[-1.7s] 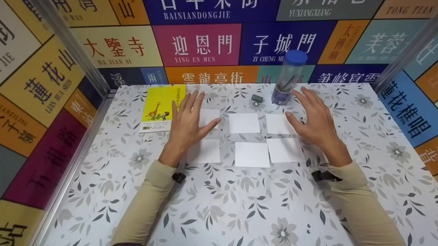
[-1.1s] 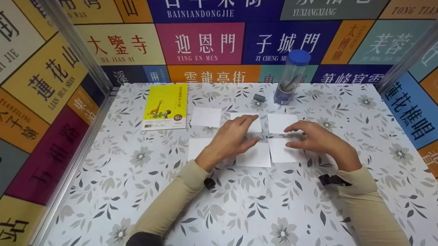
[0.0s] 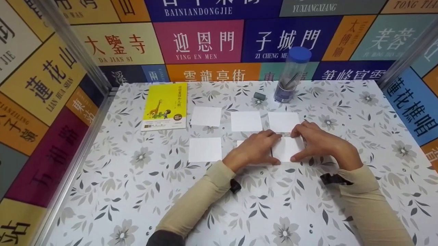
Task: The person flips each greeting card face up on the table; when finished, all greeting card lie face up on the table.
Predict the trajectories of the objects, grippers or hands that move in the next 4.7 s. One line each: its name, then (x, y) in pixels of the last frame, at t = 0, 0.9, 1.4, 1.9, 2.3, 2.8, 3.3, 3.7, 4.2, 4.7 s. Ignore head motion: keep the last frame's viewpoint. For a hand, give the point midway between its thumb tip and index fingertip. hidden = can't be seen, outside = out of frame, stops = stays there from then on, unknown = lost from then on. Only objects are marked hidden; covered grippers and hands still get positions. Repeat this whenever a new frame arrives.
greeting card with pink carnations: (289, 149) (293, 148) (291, 137) (292, 141) (294, 145) (294, 147) stops
left hand: (284, 146) (289, 136) (284, 123) (284, 130) (283, 137) (280, 143) (281, 142) (259, 138) (243, 146) (244, 146)
right hand: (296, 145) (293, 136) (302, 123) (299, 127) (299, 132) (296, 133) (295, 137) (280, 138) (264, 146) (264, 146)

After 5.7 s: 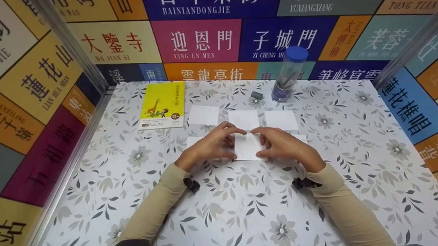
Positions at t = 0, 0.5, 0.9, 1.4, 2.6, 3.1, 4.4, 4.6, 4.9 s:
left hand: (246, 143) (251, 134) (247, 128) (240, 133) (240, 144) (241, 144) (213, 136) (209, 139) (205, 143)
right hand: (258, 140) (263, 125) (259, 133) (257, 125) (260, 142) (259, 143) (217, 144) (212, 147) (211, 149)

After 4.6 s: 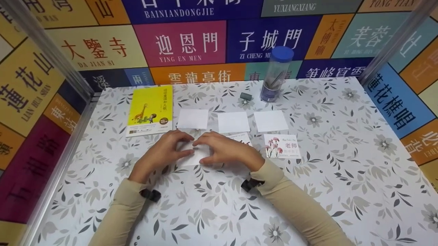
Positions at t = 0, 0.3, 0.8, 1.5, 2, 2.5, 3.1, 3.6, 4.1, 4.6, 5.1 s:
greeting card with red calligraphy 老师您辛苦了: (193, 153) (192, 153) (193, 152) (192, 151) (196, 148) (195, 144) (194, 139) (198, 146) (199, 151) stops
left hand: (199, 143) (194, 147) (192, 149) (193, 148) (194, 137) (202, 135) (188, 121) (193, 129) (199, 149) (199, 148) (203, 141)
right hand: (202, 152) (201, 153) (203, 152) (205, 146) (204, 132) (200, 130) (200, 136) (205, 147) (206, 152) (206, 148) (247, 126)

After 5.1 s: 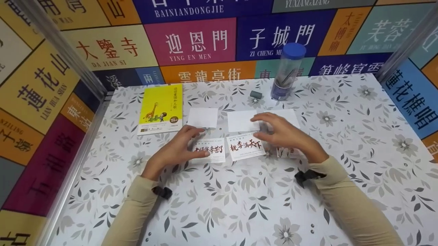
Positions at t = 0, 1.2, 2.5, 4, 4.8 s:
left hand: (213, 139) (276, 120) (278, 119) (275, 112) (276, 120)
right hand: (257, 125) (299, 118) (299, 110) (288, 120) (291, 121)

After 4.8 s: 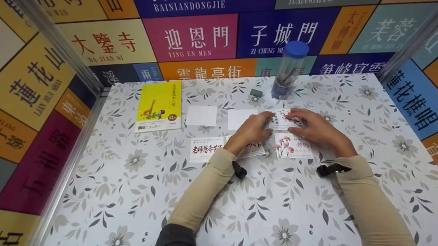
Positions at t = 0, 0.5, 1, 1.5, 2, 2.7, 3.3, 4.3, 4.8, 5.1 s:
greeting card with red calligraphy 师恩难忘: (242, 119) (242, 119) (242, 119) (243, 120) (244, 120) (244, 121) (246, 121) (250, 114) (255, 105) (252, 112)
left hand: (277, 119) (274, 115) (239, 112) (234, 112) (240, 120) (242, 124) (242, 117) (254, 112) (247, 115) (247, 118)
right hand: (291, 121) (290, 118) (271, 119) (261, 114) (258, 118) (259, 119) (261, 118) (254, 106) (264, 98) (262, 105)

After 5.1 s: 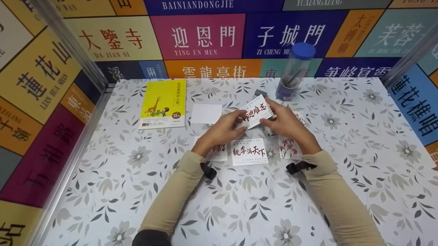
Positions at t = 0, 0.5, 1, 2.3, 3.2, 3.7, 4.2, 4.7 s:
greeting card with red calligraphy 师恩难忘: (256, 112) (250, 115) stops
left hand: (251, 118) (248, 120) (244, 118) (198, 110) stops
right hand: (267, 105) (268, 114) (267, 116) (229, 123) (219, 123) stops

